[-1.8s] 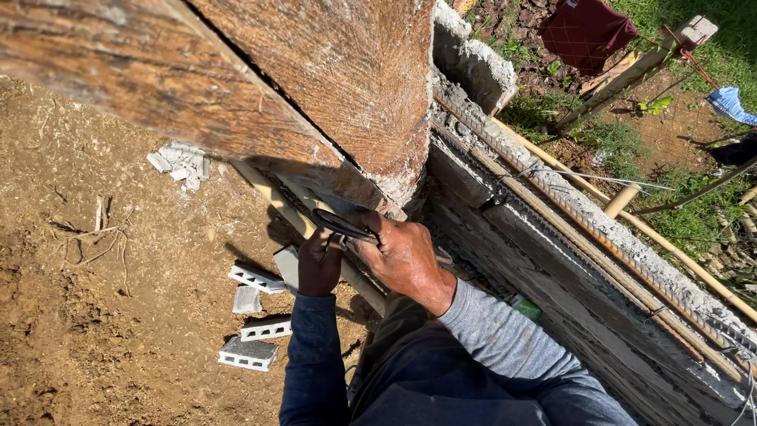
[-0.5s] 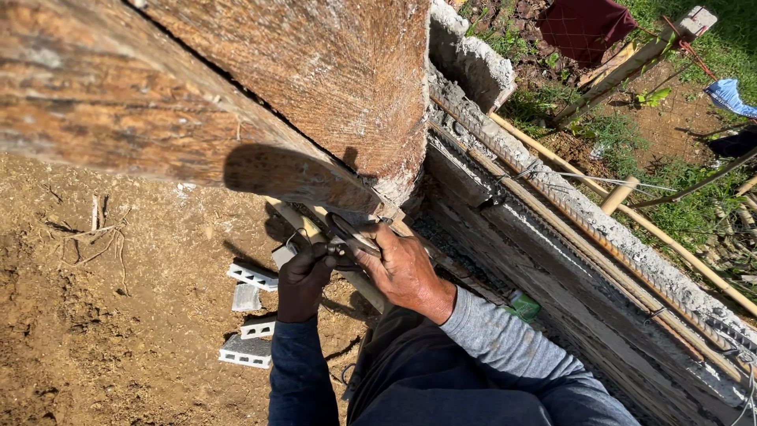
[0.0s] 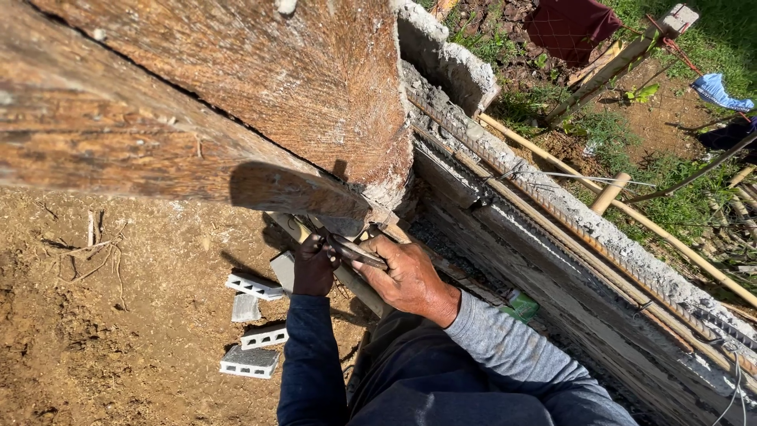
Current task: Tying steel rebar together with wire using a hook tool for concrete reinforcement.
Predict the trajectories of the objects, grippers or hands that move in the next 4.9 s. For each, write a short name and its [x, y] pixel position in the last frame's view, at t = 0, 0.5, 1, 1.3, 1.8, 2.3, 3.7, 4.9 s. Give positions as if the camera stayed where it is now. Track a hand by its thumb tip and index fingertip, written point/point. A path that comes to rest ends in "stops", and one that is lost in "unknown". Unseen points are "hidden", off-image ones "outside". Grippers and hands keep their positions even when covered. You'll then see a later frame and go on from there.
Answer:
looped steel hook tool: [361, 253] [418, 245] [500, 279] [545, 286] [576, 324] [559, 338] [572, 362] [544, 345]
piece of thin tie wire: hidden [229, 271] [464, 253] [515, 242] [545, 275] [526, 275] [552, 278] [507, 297]
left hand: [330, 238]/[330, 237] [234, 268]/[268, 264] [443, 215]/[475, 174] [517, 208]/[528, 205] [545, 218]/[555, 209] [535, 188]/[543, 187] [532, 192]/[548, 197] [564, 261]/[563, 263]
right hand: [358, 264]/[362, 257] [400, 256]/[397, 255] [469, 281]/[464, 265] [518, 286]/[511, 277] [551, 311]/[549, 300] [542, 322]/[526, 318] [570, 335]/[548, 340] [528, 336]/[531, 319]

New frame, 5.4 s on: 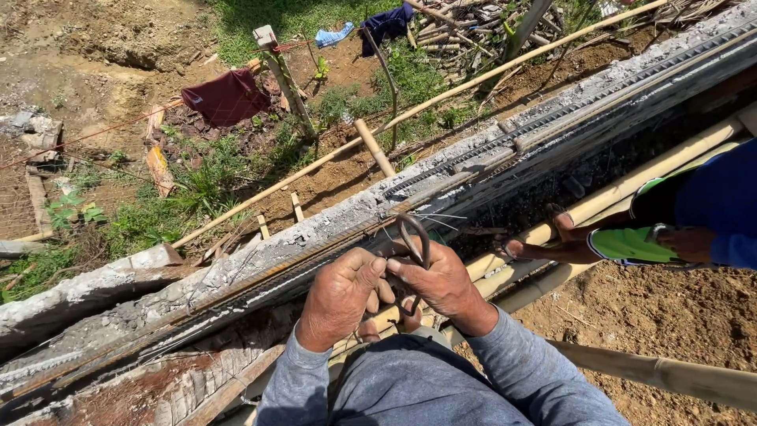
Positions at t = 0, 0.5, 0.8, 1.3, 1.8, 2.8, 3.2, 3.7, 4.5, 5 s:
looped steel hook tool: [420, 260] [428, 242] [431, 248] [427, 247] [428, 257] [428, 272] [419, 299] [467, 245] [478, 260] [508, 282]
piece of thin tie wire: [388, 263] [391, 252] [390, 252] [390, 255] [386, 256] [377, 291] [378, 288] [384, 240] [398, 304] [406, 264]
left hand: [380, 260]/[386, 276] [382, 264]/[394, 269] [385, 262]/[391, 263] [384, 267]/[383, 260] [375, 263]/[374, 255] [365, 303]/[370, 298] [356, 284]/[366, 283] [334, 296]/[344, 276] [339, 328]/[356, 317] [334, 262]/[364, 265]
right hand: [393, 265]/[386, 254] [408, 239]/[402, 238] [407, 245]/[403, 237] [406, 246]/[402, 244] [398, 260]/[399, 247] [405, 279]/[395, 264] [397, 301]/[388, 281] [447, 237]/[439, 226] [450, 246]/[446, 248] [474, 279]/[470, 249]

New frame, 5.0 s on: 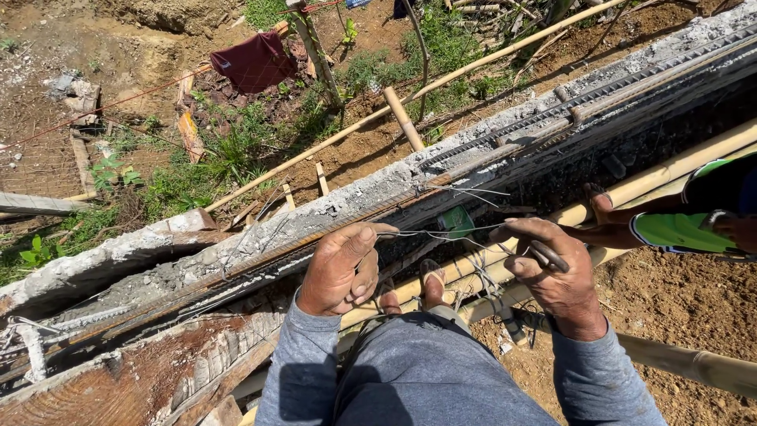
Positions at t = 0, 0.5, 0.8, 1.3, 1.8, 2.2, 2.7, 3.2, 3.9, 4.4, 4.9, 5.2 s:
looped steel hook tool: [548, 258] [572, 232] [529, 288] [610, 257] [561, 274] [628, 257] [541, 289] [592, 276] [521, 258] [519, 244] [500, 242] [527, 274]
piece of thin tie wire: [440, 235] [465, 257] [459, 278] [507, 292] [472, 246] [494, 231] [483, 251] [492, 259] [469, 200] [461, 180] [446, 188] [471, 248]
left hand: [367, 231]/[396, 235] [410, 278]/[420, 273] [415, 294]/[427, 281] [443, 326]/[432, 330] [390, 222]/[413, 235] [415, 210]/[432, 234] [441, 225]/[458, 252] [466, 258]/[464, 259] [431, 180]/[452, 181] [432, 166]/[468, 161] [433, 191]/[463, 184] [458, 228]/[461, 222]
right hand: [511, 253]/[508, 223] [533, 231]/[542, 239] [504, 269]/[511, 289] [582, 252]/[571, 243] [540, 264]/[533, 276] [608, 242]/[599, 241] [523, 289]/[518, 268] [559, 280]/[559, 262] [491, 248]/[482, 244] [490, 235]/[485, 231] [480, 246]/[472, 224] [501, 279]/[487, 263]

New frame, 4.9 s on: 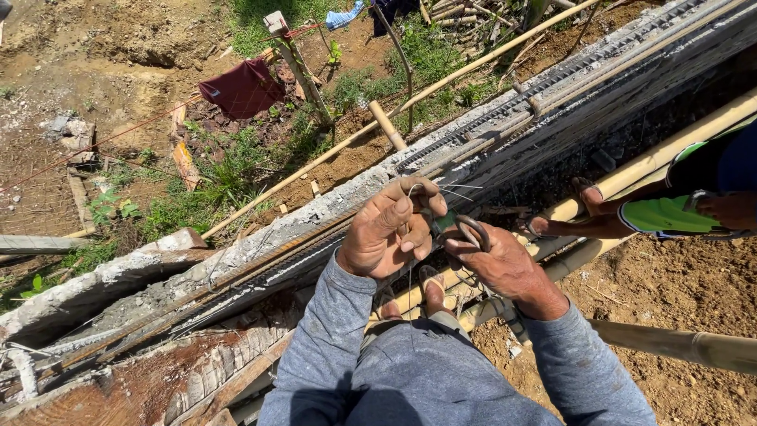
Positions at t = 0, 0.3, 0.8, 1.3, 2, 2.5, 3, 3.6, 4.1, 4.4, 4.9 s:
looped steel hook tool: [477, 240] [505, 269] [503, 289] [458, 276] [448, 287] [459, 285] [445, 285] [429, 285] [436, 285] [470, 270] [470, 268]
piece of thin tie wire: [416, 192] [446, 248] [455, 265] [417, 268] [418, 271] [409, 264] [405, 268] [398, 272] [404, 267] [401, 248] [423, 236]
left hand: [399, 195]/[429, 186] [427, 229]/[432, 223] [441, 251]/[447, 249] [387, 230]/[398, 218] [410, 237]/[421, 229] [388, 222]/[400, 214] [388, 221]/[404, 212] [372, 218]/[386, 209] [394, 225]/[397, 224] [372, 213]/[382, 202] [390, 216]/[400, 212]
right hand: [457, 246]/[450, 225] [480, 276]/[468, 262] [484, 303]/[477, 299] [430, 291]/[428, 266] [426, 300]/[430, 298] [439, 276]/[432, 282] [422, 292]/[405, 271] [415, 298]/[406, 278] [418, 300]/[434, 296] [431, 277]/[454, 275] [452, 269]/[455, 267]

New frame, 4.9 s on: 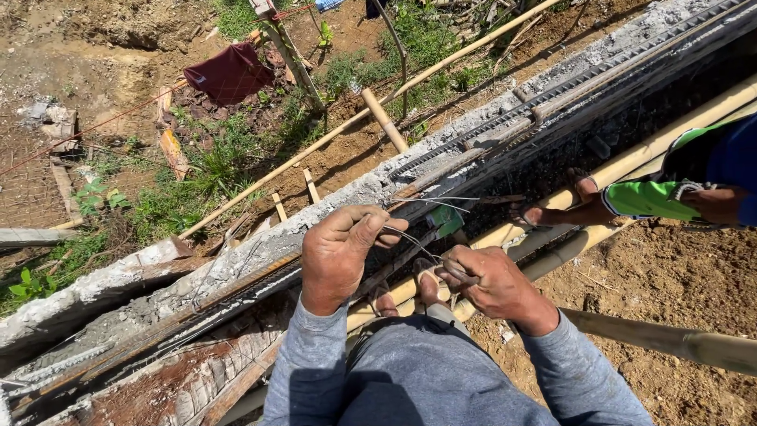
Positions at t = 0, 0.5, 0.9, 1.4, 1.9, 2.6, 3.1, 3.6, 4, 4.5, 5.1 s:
looped steel hook tool: [464, 272] [458, 293] [453, 293] [430, 309] [568, 226] [557, 161] [549, 159] [541, 155] [539, 145] [547, 141] [546, 138]
piece of thin tie wire: [414, 241] [409, 260] [401, 263] [395, 272] [586, 159] [570, 108] [571, 111] [566, 108] [547, 112] [552, 109] [559, 105]
left hand: [379, 224]/[390, 218] [384, 237]/[401, 234] [383, 239]/[403, 233] [380, 231]/[400, 234] [421, 244]/[419, 226] [434, 181]/[429, 175] [506, 216]/[499, 201] [400, 275]/[395, 272] [371, 284]/[369, 283] [361, 289]/[358, 288] [353, 283]/[349, 279]
right hand: [444, 273]/[448, 271] [437, 305]/[421, 278] [432, 302]/[420, 287] [418, 310]/[411, 289] [545, 212]/[536, 214] [527, 156]/[524, 148] [521, 157]/[527, 162] [518, 153]/[522, 158] [515, 147]/[521, 155] [528, 148]/[530, 156] [527, 143]/[530, 158]

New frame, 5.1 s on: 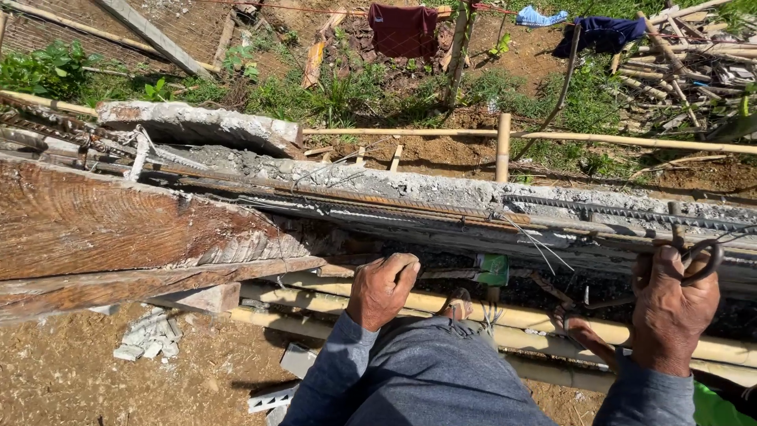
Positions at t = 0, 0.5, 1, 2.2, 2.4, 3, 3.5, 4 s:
looped steel hook tool: [693, 258] [668, 259] [654, 260] [662, 282] [644, 267] [644, 240] stops
piece of thin tie wire: [733, 237] [741, 229] [701, 232] [697, 248] [678, 236] [647, 192] [659, 196] [660, 197]
left hand: [417, 264]/[415, 258] [494, 258]/[505, 245] [512, 241]/[527, 245] [508, 238]/[526, 247] [507, 242]/[524, 253] [494, 257]/[504, 253] [334, 249]/[323, 224] [356, 236]/[320, 204]
right hand: [668, 251]/[658, 266] [651, 248]/[646, 249] [640, 252]/[629, 260] [642, 270]/[635, 278] [626, 258]/[625, 265] [634, 247]/[633, 256] [631, 239]/[632, 242] [634, 234]/[637, 232]

